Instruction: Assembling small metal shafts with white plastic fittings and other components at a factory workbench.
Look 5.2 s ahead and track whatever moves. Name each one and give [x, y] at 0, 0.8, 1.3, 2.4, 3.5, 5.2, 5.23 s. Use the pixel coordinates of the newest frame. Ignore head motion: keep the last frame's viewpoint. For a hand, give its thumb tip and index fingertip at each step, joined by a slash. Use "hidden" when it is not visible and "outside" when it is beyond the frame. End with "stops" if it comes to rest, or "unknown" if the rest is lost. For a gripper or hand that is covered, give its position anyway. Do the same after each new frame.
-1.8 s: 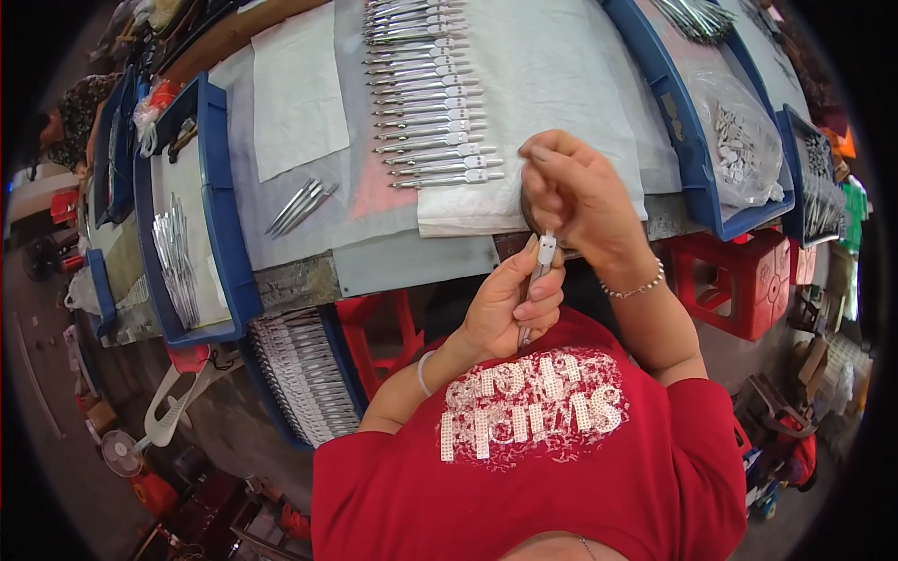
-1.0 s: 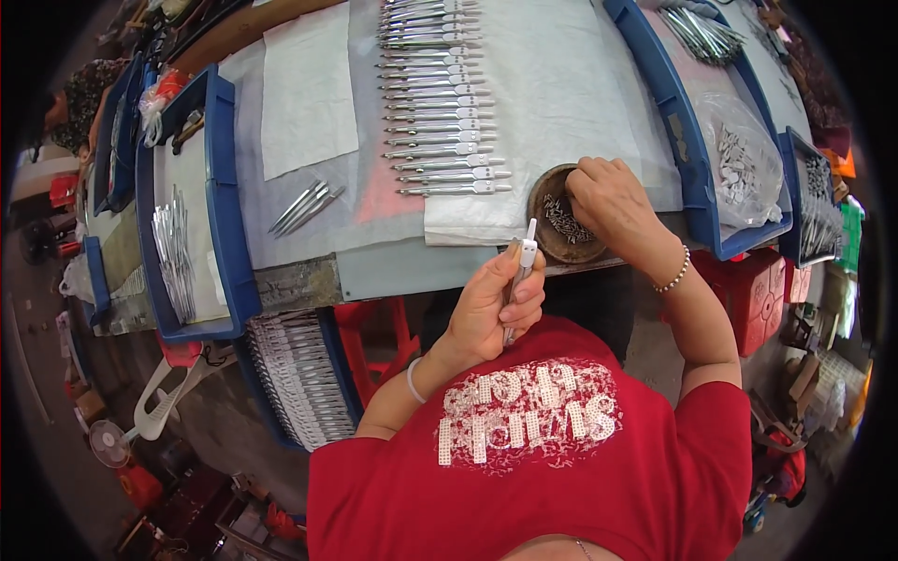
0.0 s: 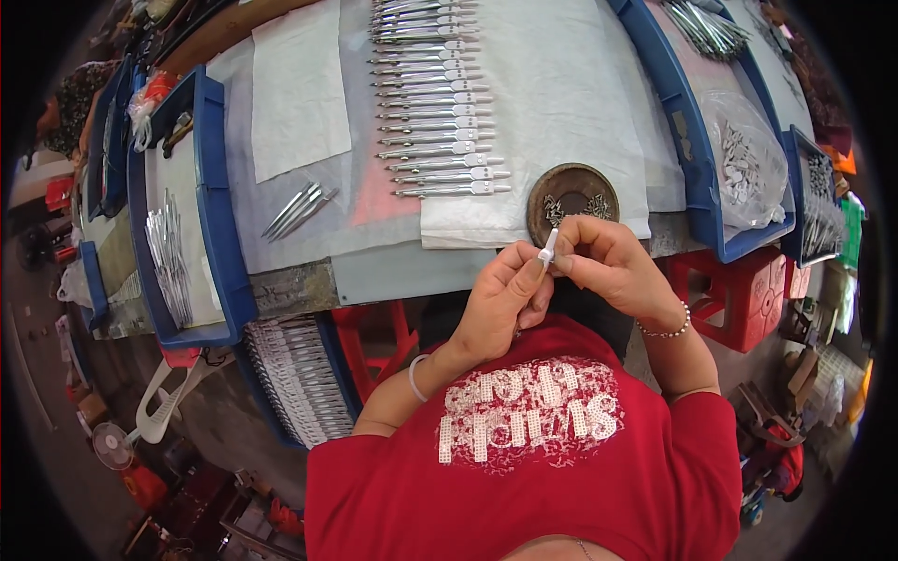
metal shaft assembly with white plastic fitting: [539, 273] [557, 295] [548, 286] [524, 280] [546, 288] [426, 49] [430, 47]
left hand: [535, 257]/[546, 272] [552, 280]/[574, 284] [535, 264]/[563, 282] [513, 254]/[541, 269] [536, 269]/[560, 273] outside outside
right hand: [559, 262]/[566, 268] [564, 291]/[550, 274] [576, 244]/[567, 238] [572, 261]/[573, 252] [557, 281]/[550, 265] [461, 43]/[454, 35] [461, 42]/[454, 36]

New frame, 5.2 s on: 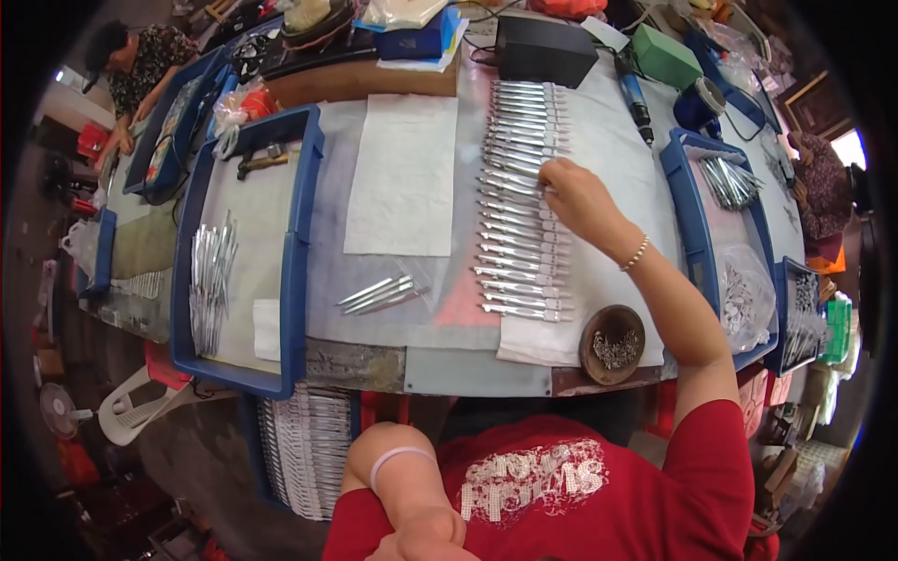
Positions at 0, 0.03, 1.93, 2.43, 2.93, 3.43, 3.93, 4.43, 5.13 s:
slim tapered metal shaft: hidden hidden hidden [415, 323] [379, 287] [371, 272] [583, 382] [612, 414] [626, 403]
right hand: [554, 190]/[550, 182] [552, 188]/[548, 182] [578, 406]/[583, 395] [578, 415]/[582, 401] [544, 432]/[543, 418] [540, 429]/[540, 416] [581, 378]/[569, 353] [595, 396]/[592, 394] [599, 382]/[595, 385]

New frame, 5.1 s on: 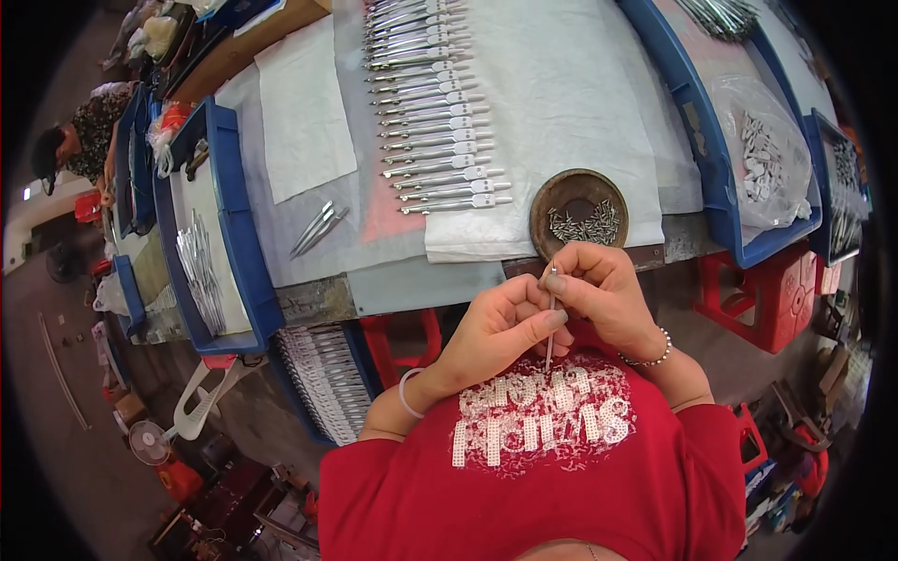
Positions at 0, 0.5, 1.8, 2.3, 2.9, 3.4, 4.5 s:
slim tapered metal shaft: [551, 323] [565, 318] [606, 322] [606, 293] [497, 302] [467, 283] [475, 291]
left hand: [553, 315]/[554, 314] [559, 310]/[566, 306] [569, 305]/[576, 300] [497, 256]/[520, 257] [457, 272]/[483, 262] [434, 257]/[457, 248] [445, 263]/[469, 259]
right hand: [554, 280]/[551, 283] [557, 272]/[557, 279] [582, 274]/[579, 280] [649, 317]/[646, 292] [688, 6]/[684, 4] outside outside

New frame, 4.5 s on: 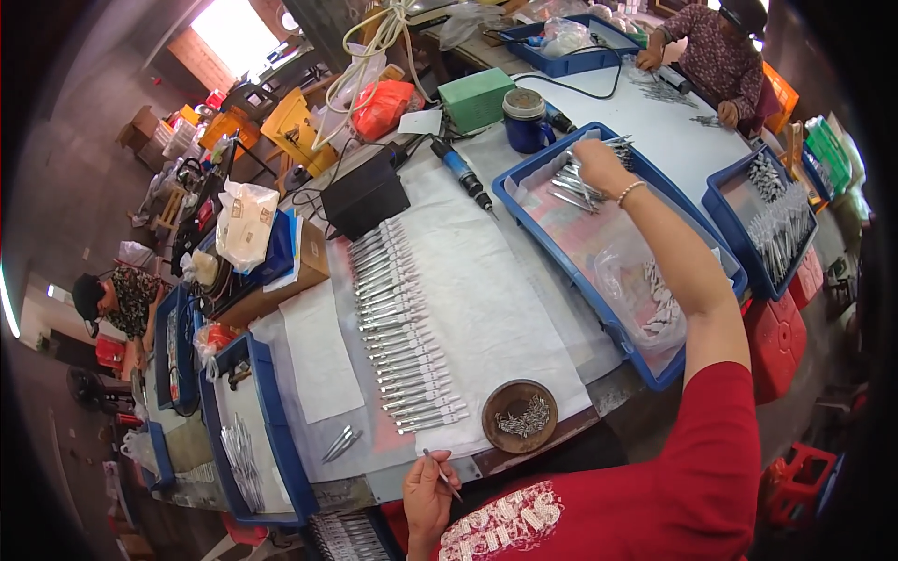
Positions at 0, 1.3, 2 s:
small bunch of shiny metal shafts: [579, 174] [527, 311] [527, 311]
small bunch of shiny metal shafts: hidden [557, 190] [505, 301]
right hand: [582, 161]/[578, 160] [557, 192]/[556, 184] [521, 302]/[513, 298]

